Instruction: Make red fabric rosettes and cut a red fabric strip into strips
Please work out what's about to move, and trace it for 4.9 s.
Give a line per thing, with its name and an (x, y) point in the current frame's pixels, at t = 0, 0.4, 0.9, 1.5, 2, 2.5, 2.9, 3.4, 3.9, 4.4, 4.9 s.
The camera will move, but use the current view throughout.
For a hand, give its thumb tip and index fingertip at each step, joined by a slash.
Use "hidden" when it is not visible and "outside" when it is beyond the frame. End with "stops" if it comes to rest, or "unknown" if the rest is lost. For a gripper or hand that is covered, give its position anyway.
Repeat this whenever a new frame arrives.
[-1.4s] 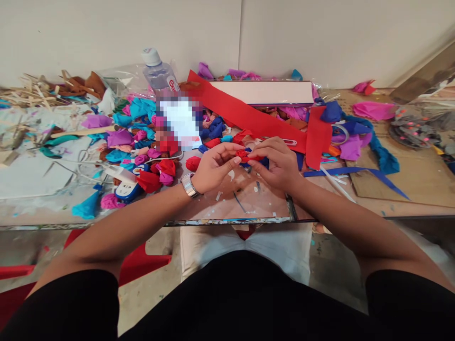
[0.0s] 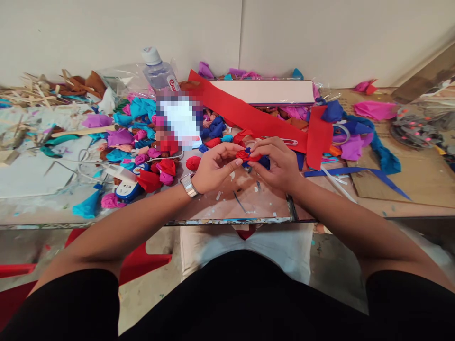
small red fabric rosette piece: (244, 155) (244, 156) (251, 151) (246, 154) (244, 158) (249, 165) (249, 169) (247, 165) (248, 166) (246, 164) (245, 161)
left hand: (244, 162)/(245, 151) (244, 162)/(245, 150) (237, 152)/(237, 147) (241, 157)/(237, 150) (237, 156)/(237, 148) (232, 155)/(233, 148) (233, 162)/(237, 156) (226, 157)/(231, 153) (245, 167)/(244, 159) (246, 168)/(248, 158) (248, 171)/(248, 156)
right hand: (249, 163)/(251, 158) (250, 163)/(250, 159) (250, 160)/(250, 144) (261, 154)/(246, 148) (253, 160)/(247, 150) (248, 169)/(246, 166) (255, 174)/(253, 173) (255, 181)/(249, 168) (249, 173)/(250, 168) (248, 170)/(252, 168) (247, 170)/(252, 167)

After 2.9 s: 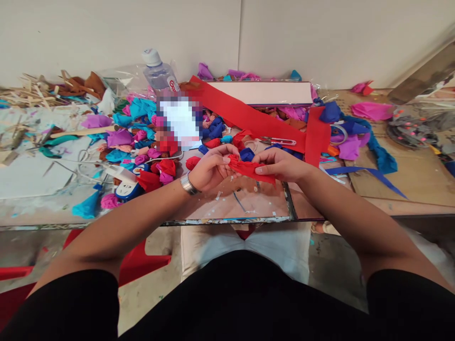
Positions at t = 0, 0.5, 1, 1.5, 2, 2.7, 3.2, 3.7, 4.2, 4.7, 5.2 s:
small red fabric rosette piece: (248, 169) (246, 165) (247, 166) (246, 164) (244, 161) (247, 163) (244, 158) (244, 161) stops
left hand: (232, 162)/(236, 156) (225, 157)/(231, 153) (244, 167)/(243, 159) (245, 167)/(247, 158) (247, 170)/(247, 156) (247, 171)/(248, 159) (245, 163)/(247, 152) (246, 172)/(250, 156) (246, 167)/(252, 157) (247, 171)/(255, 156) (246, 173)/(253, 150)
right hand: (254, 174)/(252, 172) (254, 181)/(248, 168) (248, 173)/(249, 168) (247, 170)/(251, 168) (246, 169)/(251, 167) (247, 173)/(253, 166) (249, 166)/(251, 162) (246, 168)/(252, 165) (249, 168)/(252, 164) (247, 169)/(251, 160) (248, 171)/(242, 160)

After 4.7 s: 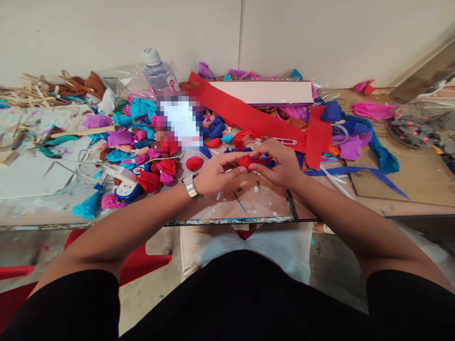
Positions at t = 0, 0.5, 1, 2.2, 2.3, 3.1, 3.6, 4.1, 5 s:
left hand: (248, 171)/(256, 156) (247, 173)/(253, 150) (243, 167)/(249, 150) (245, 169)/(247, 156) (248, 172)/(248, 154) (244, 161)/(242, 154) (246, 164)/(243, 155) (247, 169)/(245, 158) (245, 168)/(248, 157)
right hand: (248, 169)/(251, 160) (249, 171)/(242, 160) (249, 170)/(245, 159) (248, 174)/(242, 164) (247, 174)/(241, 164) (247, 168)/(249, 162) stops

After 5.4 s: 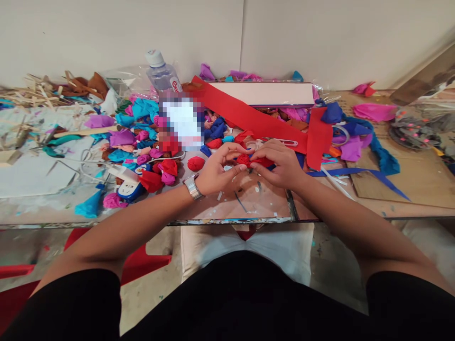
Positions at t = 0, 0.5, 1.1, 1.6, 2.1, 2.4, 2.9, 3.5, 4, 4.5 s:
small red fabric rosette piece: (245, 161) (246, 161) (246, 162) (246, 160) (247, 164) (250, 157) (251, 160) (250, 161) (247, 157) (246, 151)
left hand: (247, 169)/(245, 154) (247, 170)/(247, 154) (249, 172)/(249, 157) (247, 164)/(245, 150) (248, 167)/(245, 151) (242, 155)/(238, 158) (246, 160)/(242, 163) (245, 158)/(242, 160) (244, 157)/(242, 162) (243, 158)/(241, 156)
right hand: (249, 166)/(251, 163) (249, 167)/(251, 162) (247, 170)/(251, 162) (251, 165)/(254, 161) (250, 168)/(242, 157) (255, 163)/(253, 150) (255, 167)/(248, 154) (254, 170)/(249, 156) (253, 167)/(246, 164) (257, 162)/(250, 163)

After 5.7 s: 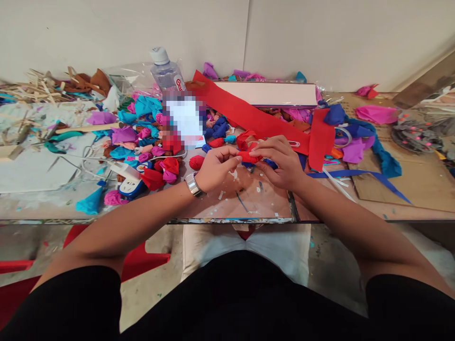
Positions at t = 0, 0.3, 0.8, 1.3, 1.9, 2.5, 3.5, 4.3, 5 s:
small red fabric rosette piece: (248, 157) (249, 158) (248, 162) (250, 163) (249, 166) (248, 164) (248, 164) (247, 164) (246, 172)
left hand: (245, 156)/(241, 161) (242, 157)/(241, 162) (239, 160)/(239, 164) (248, 165)/(248, 152) (247, 160)/(249, 153) (250, 168)/(249, 156) (247, 164)/(248, 152) (246, 165)/(250, 148) (247, 171)/(255, 142)
right hand: (255, 164)/(248, 155) (254, 166)/(248, 154) (252, 168)/(247, 154) (251, 168)/(244, 153) (250, 170)/(251, 156) (251, 166)/(256, 165) (252, 163)/(253, 162) (251, 164)/(253, 162) (250, 171)/(239, 159)

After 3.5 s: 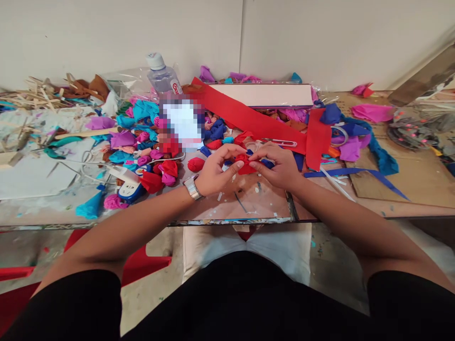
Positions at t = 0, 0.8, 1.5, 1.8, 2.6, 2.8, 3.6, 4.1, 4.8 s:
small red fabric rosette piece: (245, 165) (244, 165) (243, 172) (244, 168) (246, 154) (247, 155) (248, 155) (246, 169) (245, 167)
left hand: (245, 165)/(245, 153) (244, 166)/(247, 149) (245, 171)/(251, 143) (249, 175)/(252, 147) (248, 162)/(234, 162) (248, 160)/(236, 165) (243, 161)/(236, 156) (246, 177)/(244, 179) (246, 177)/(242, 178)
right hand: (249, 164)/(251, 163) (249, 165)/(251, 163) (248, 171)/(237, 161) (248, 170)/(243, 161) (251, 160)/(250, 147) (250, 161)/(251, 148) (250, 159)/(253, 146) (244, 177)/(242, 160) (242, 177)/(242, 166)

